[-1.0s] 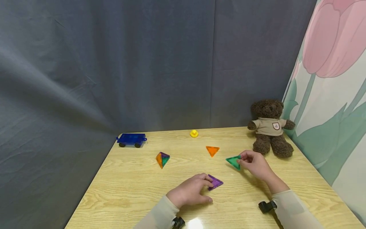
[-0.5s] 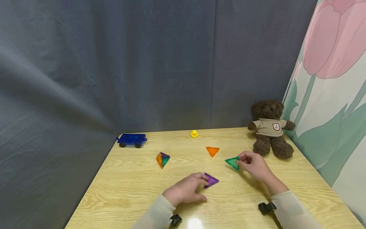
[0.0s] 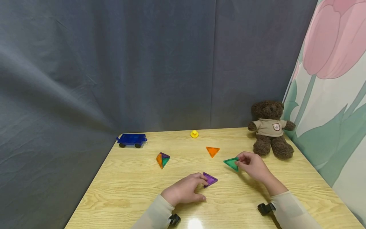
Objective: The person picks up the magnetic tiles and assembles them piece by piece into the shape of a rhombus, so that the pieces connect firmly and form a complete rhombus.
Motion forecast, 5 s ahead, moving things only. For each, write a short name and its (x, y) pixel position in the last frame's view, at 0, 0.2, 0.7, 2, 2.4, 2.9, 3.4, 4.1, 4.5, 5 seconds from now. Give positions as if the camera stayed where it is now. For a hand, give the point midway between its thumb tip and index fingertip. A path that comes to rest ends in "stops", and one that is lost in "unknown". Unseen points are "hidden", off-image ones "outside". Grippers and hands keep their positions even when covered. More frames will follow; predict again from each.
purple triangular magnetic tile: (209, 180) (207, 178) (204, 176) (201, 173) stops
green triangular magnetic tile: (232, 163) (230, 163) (227, 160) (208, 159) (205, 159) (203, 162) (203, 163) (201, 164) stops
left hand: (212, 191) (211, 190) (207, 187) (204, 183) stops
right hand: (240, 162) (238, 161) (234, 159) (215, 157) (212, 157) (209, 160) (209, 161) (207, 162) stops

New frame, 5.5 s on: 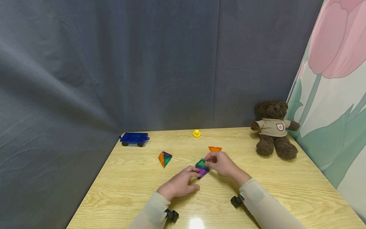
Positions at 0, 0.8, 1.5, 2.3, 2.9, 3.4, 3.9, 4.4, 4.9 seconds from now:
right hand: (209, 163) (218, 153) (222, 147) (220, 149) (219, 149) (219, 151) stops

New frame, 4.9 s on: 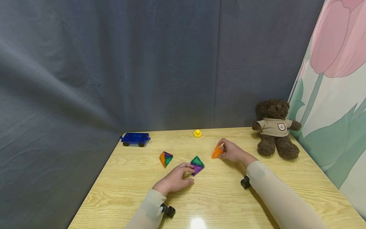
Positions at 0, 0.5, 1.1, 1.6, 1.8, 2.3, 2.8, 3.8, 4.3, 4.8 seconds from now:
orange triangular magnetic tile: (217, 153) (217, 153) (215, 154) (214, 156) (213, 156) (212, 158) (209, 160) (205, 166) (203, 168) (202, 168)
right hand: (223, 151) (224, 152) (222, 153) (221, 154) (221, 154) (219, 155) (216, 158) (212, 164) (210, 166) (209, 165)

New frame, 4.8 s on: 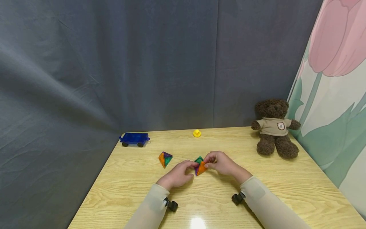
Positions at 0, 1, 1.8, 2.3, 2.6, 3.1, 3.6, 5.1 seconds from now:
purple triangular magnetic tile: (197, 169) (196, 168) (200, 169) (200, 169) (200, 168) (207, 166) (216, 164) (217, 163)
green triangular magnetic tile: (200, 160) (198, 161) (201, 161) (201, 162) (201, 162) (208, 159) (218, 157) (218, 157)
orange triangular magnetic tile: (202, 168) (201, 168) (205, 168) (205, 168) (205, 167) (212, 165) (221, 163) (222, 163)
left hand: (200, 169) (200, 171) (204, 172) (202, 170) (195, 162) (177, 148) (169, 148) (173, 161)
right hand: (208, 165) (209, 164) (210, 164) (208, 166) (209, 166) (217, 163) (226, 162) (227, 161)

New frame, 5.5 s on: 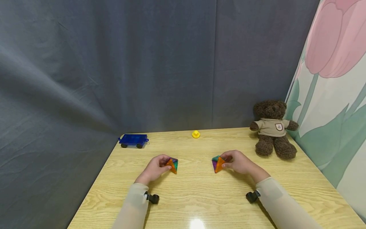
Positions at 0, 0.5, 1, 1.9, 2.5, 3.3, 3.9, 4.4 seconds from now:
purple triangular magnetic tile: (214, 165) (212, 167) (210, 168) (207, 171) (206, 172) (205, 173) (204, 172) hidden
green triangular magnetic tile: (216, 158) (213, 160) (211, 163) (208, 165) stops
orange triangular magnetic tile: (220, 165) (217, 167) (215, 168) (212, 171) (211, 172) (210, 173) stops
preassembled multicolored tile pyramid: (173, 165) (180, 168) (187, 171) (194, 174) (196, 175) stops
left hand: (175, 164) (182, 166) (189, 169) (196, 172) (198, 172) stops
right hand: (225, 163) (222, 165) (220, 167) (219, 171) stops

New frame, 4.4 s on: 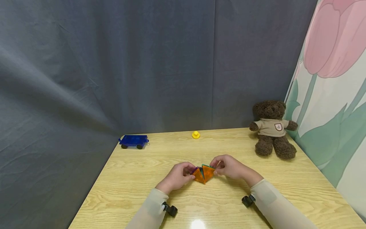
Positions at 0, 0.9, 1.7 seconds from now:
orange triangular magnetic tile: (208, 174) (206, 172) (204, 167)
preassembled multicolored tile pyramid: (198, 175) (197, 173) (196, 168)
left hand: (200, 173) (199, 171) (197, 166)
right hand: (216, 171) (215, 168) (215, 163)

